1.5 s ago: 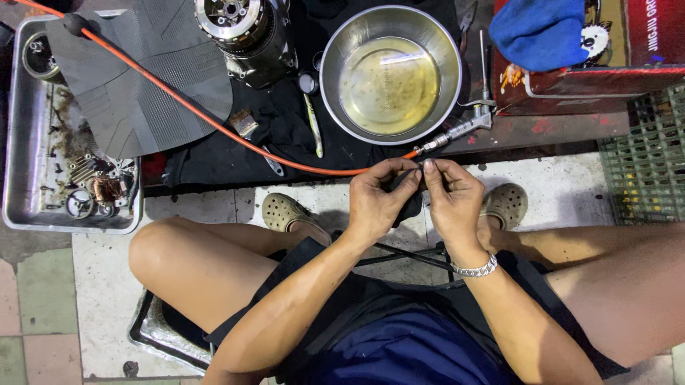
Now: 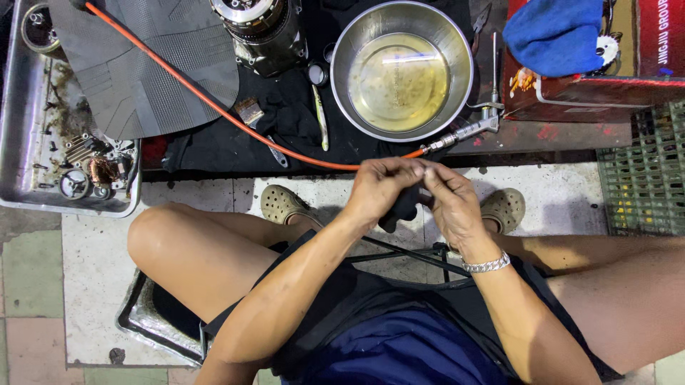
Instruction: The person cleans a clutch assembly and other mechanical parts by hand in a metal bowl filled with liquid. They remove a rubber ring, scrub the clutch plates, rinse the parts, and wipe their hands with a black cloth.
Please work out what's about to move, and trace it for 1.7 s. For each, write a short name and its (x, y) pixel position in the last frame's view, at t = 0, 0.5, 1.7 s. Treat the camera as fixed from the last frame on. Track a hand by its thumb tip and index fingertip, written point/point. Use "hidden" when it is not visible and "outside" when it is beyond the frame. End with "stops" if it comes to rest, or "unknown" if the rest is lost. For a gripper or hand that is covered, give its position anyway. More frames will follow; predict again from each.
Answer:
black cloth: (405, 205) (420, 181) (411, 178)
left hand: (418, 171)/(422, 167) (384, 148)/(427, 146) (439, 186)/(438, 167)
right hand: (420, 179)/(412, 163) (426, 158)/(428, 134) (439, 166)/(426, 153)

